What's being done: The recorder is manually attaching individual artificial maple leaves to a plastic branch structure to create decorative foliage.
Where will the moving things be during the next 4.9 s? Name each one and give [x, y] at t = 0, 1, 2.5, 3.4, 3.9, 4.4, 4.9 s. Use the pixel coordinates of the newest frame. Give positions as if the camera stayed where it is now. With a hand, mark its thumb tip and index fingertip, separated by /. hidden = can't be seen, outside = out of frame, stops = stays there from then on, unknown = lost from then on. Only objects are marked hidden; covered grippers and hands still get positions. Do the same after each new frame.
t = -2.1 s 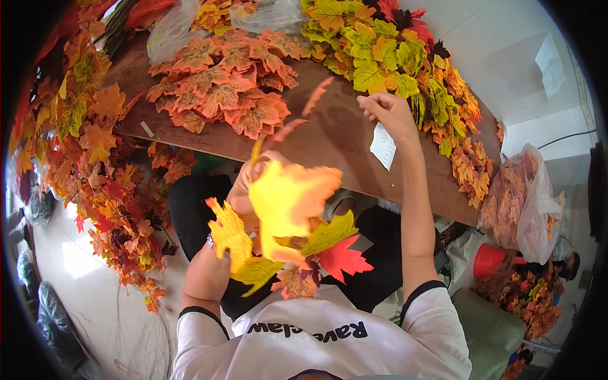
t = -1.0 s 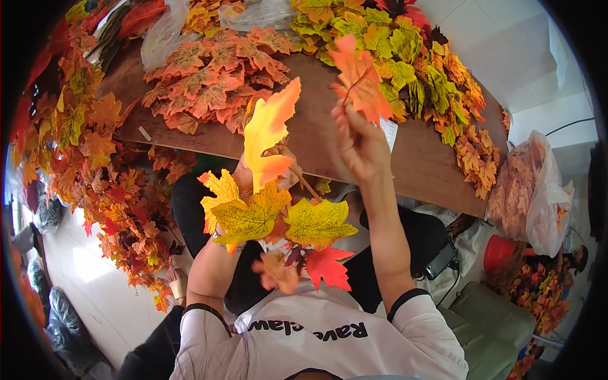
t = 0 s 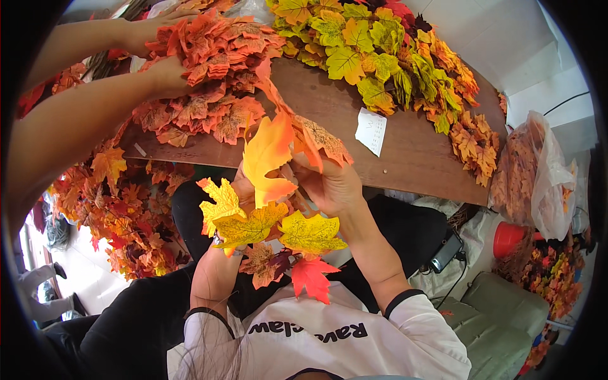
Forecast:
plastic branch with mixed maple leaves: [278, 218] [283, 217] [301, 211] [317, 188] [317, 188] [322, 190] [322, 194]
coral maple leaf sprig: [304, 123] [321, 135] [334, 127] [298, 141] [293, 139] [296, 152] [300, 163]
left hand: [277, 177]/[280, 160] [298, 173]/[293, 161] [296, 166]/[295, 151] [307, 170]/[308, 162] [298, 174]/[306, 161] [316, 183]/[314, 173] [320, 189]/[314, 183]
right hand: [304, 147]/[295, 134] [319, 157]/[314, 141] [324, 165]/[312, 157] [391, 159]/[397, 147] [391, 149]/[394, 143] [364, 153]/[367, 149] [342, 177]/[344, 172]

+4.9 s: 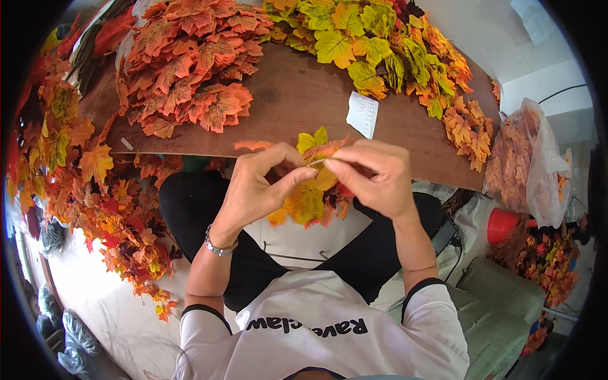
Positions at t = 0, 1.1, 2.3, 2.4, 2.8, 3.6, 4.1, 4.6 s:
plastic branch with mixed maple leaves: [313, 180] [313, 233] [311, 216] [312, 218] [315, 194] [320, 230] [322, 241] [318, 239]
coral maple leaf sprig: [290, 148] hidden [263, 236] [264, 235] [266, 230] [272, 254] [278, 259] [278, 258]
burgundy and red leaf sprig: hidden hidden hidden hidden hidden outside [427, 3] outside
left hand: [312, 175]/[305, 169] [311, 252]/[315, 245] [306, 201]/[311, 192] [309, 204]/[315, 196] [312, 200]/[315, 195] [331, 244]/[338, 239] [343, 245]/[344, 240] [342, 242]/[345, 238]
right hand: [334, 162]/[336, 156] [311, 192]/[311, 187] [382, 132]/[356, 110] [412, 50]/[404, 51] [424, 16]/[426, 19] outside [456, 2]/[457, 13] outside

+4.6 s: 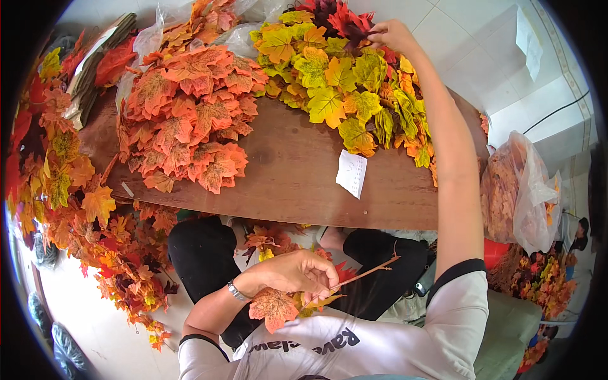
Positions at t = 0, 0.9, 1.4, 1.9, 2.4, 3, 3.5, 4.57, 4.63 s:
plastic branch with mixed maple leaves: [309, 293] [306, 288] [298, 276] [300, 270] [306, 262] [303, 264] [300, 263] [303, 265] [305, 265]
coral maple leaf sprig: [274, 309] [268, 305] [269, 303] [278, 295] [279, 298] [275, 302] [272, 301] [293, 312] [301, 312]
burgundy and red leaf sprig: [359, 30] [372, 36] [386, 20] [445, 65] [360, 187] [339, 180] [337, 181] [320, 210] [312, 208]
left hand: [330, 295]/[334, 291] [325, 295]/[329, 291] [322, 268]/[325, 265] [315, 240]/[319, 236] [307, 236]/[307, 230] [306, 244]/[306, 233] [304, 239]/[299, 233] [300, 243]/[299, 231] [296, 242]/[295, 231]
right hand: [371, 40]/[371, 38] [379, 41]/[382, 39] [386, 28]/[387, 31] [437, 97]/[428, 92] [332, 225]/[325, 225] [326, 230]/[315, 233] [325, 223]/[316, 228] [319, 247]/[305, 245] [319, 246]/[302, 250]

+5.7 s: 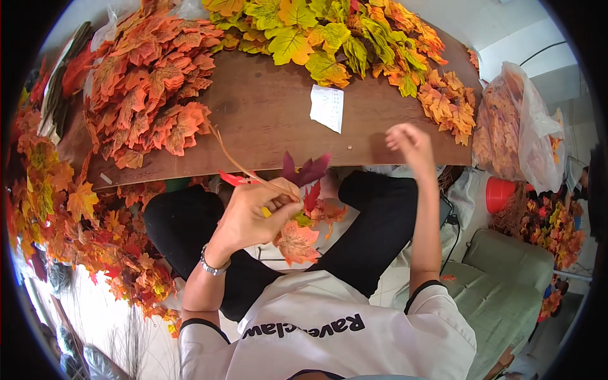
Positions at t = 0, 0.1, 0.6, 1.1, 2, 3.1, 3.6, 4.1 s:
plastic branch with mixed maple leaves: [295, 204] [301, 215] [331, 228] [322, 220] [287, 207] [275, 205] stops
coral maple leaf sprig: [297, 243] [326, 241] [359, 270] [335, 251] [313, 257] [288, 263] [285, 263] [279, 263]
burgundy and red leaf sprig: [290, 174] [303, 181] [337, 186] [330, 180] [279, 156] [264, 157] [265, 156] hidden
orange maple leaf sprig: hidden hidden [448, 109] [443, 94] [292, 164] [263, 127] [264, 126] [273, 136]
left hand: [296, 210]/[292, 207] [310, 224]/[312, 219] [317, 227]/[317, 215] [317, 224]/[317, 212] [278, 190]/[280, 180] [274, 179]/[272, 179] [274, 179]/[272, 178] [272, 174]/[268, 175]
right hand: [392, 133]/[388, 136] [438, 118]/[431, 120] [459, 108]/[455, 111] [452, 82]/[451, 83] [295, 177]/[289, 165] [293, 159]/[283, 169] [295, 157]/[288, 170] [292, 168]/[288, 182]

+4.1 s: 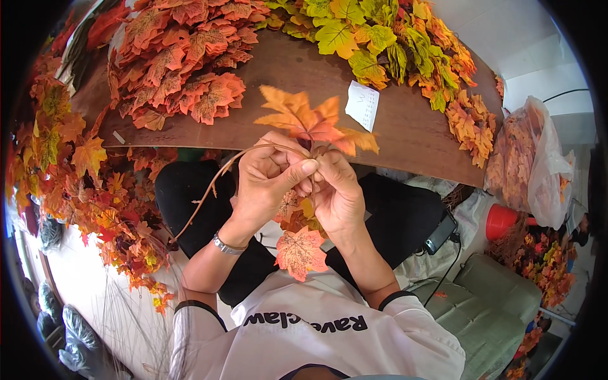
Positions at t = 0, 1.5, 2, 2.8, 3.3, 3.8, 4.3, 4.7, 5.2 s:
coral maple leaf sprig: [301, 252] [311, 223] hidden hidden hidden hidden hidden [271, 256] [281, 251]
burgundy and red leaf sprig: hidden [293, 125] [242, 181] [222, 171] [220, 177] [224, 176] [226, 175] [224, 177] [273, 168]
orange maple leaf sprig: [313, 122] [323, 177] [319, 205] [302, 224] [293, 227] [293, 229] [294, 212] [281, 205] [289, 204]
yellow-green maple leaf sprig: [336, 38] [363, 22] [348, 169] [314, 115] [311, 123] [308, 152] [307, 124] [318, 126] [336, 136]
left hand: [310, 159]/[305, 159] [290, 165]/[292, 151] [309, 184]/[318, 166] [305, 169]/[300, 158] [307, 175]/[298, 158] [308, 170]/[302, 152] [310, 160]/[310, 150] [305, 157]/[306, 149] [260, 128]/[283, 110]
right hand: [330, 157]/[323, 170] [367, 32]/[362, 36] [351, 155]/[338, 151] [328, 144]/[314, 144] [322, 143]/[311, 150] [326, 164]/[315, 144] [320, 153]/[313, 143] [315, 167]/[303, 142] [322, 165]/[313, 161]

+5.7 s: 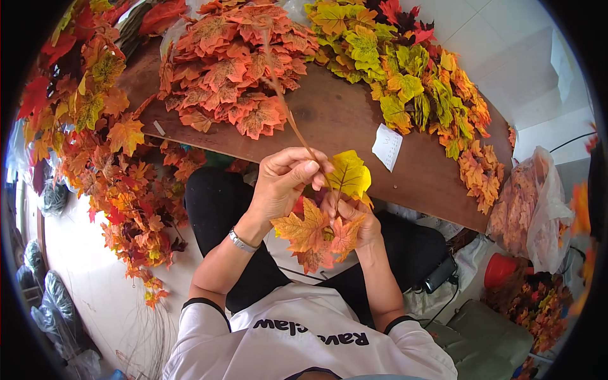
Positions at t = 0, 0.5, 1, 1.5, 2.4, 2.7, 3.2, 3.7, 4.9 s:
plastic branch with mixed maple leaves: [328, 204] [319, 206] [309, 211] [310, 207] [321, 207] [319, 208] [317, 207] [317, 214] [318, 208]
coral maple leaf sprig: [315, 256] [311, 261] hidden hidden [328, 254] [327, 255] [328, 253] [321, 264] [315, 263]
burgundy and red leaf sprig: hidden hidden hidden [278, 221] [295, 195] [301, 186] [302, 192] [302, 198] hidden
orange maple leaf sprig: [318, 230] [309, 232] [302, 245] [308, 242] [313, 219] [312, 220] [305, 225] [307, 234] [312, 229]
yellow-green maple leaf sprig: [349, 177] [340, 181] [328, 174] [326, 177] [334, 160] [326, 158] [345, 185] [347, 184] [331, 169]
left hand: [310, 164]/[320, 156] [313, 169]/[311, 162] [311, 167]/[309, 153] [297, 168]/[302, 156] [285, 152]/[297, 152] [281, 148]/[292, 144] [289, 148]/[300, 147] [297, 154]/[307, 155] [305, 161]/[311, 163]
right hand: [343, 202]/[336, 204] [327, 200]/[314, 195] [321, 205]/[303, 202] [324, 205]/[313, 214] [338, 190]/[330, 190] [338, 194]/[325, 188] [330, 207]/[333, 188] [326, 209]/[331, 188] [327, 201]/[321, 190]

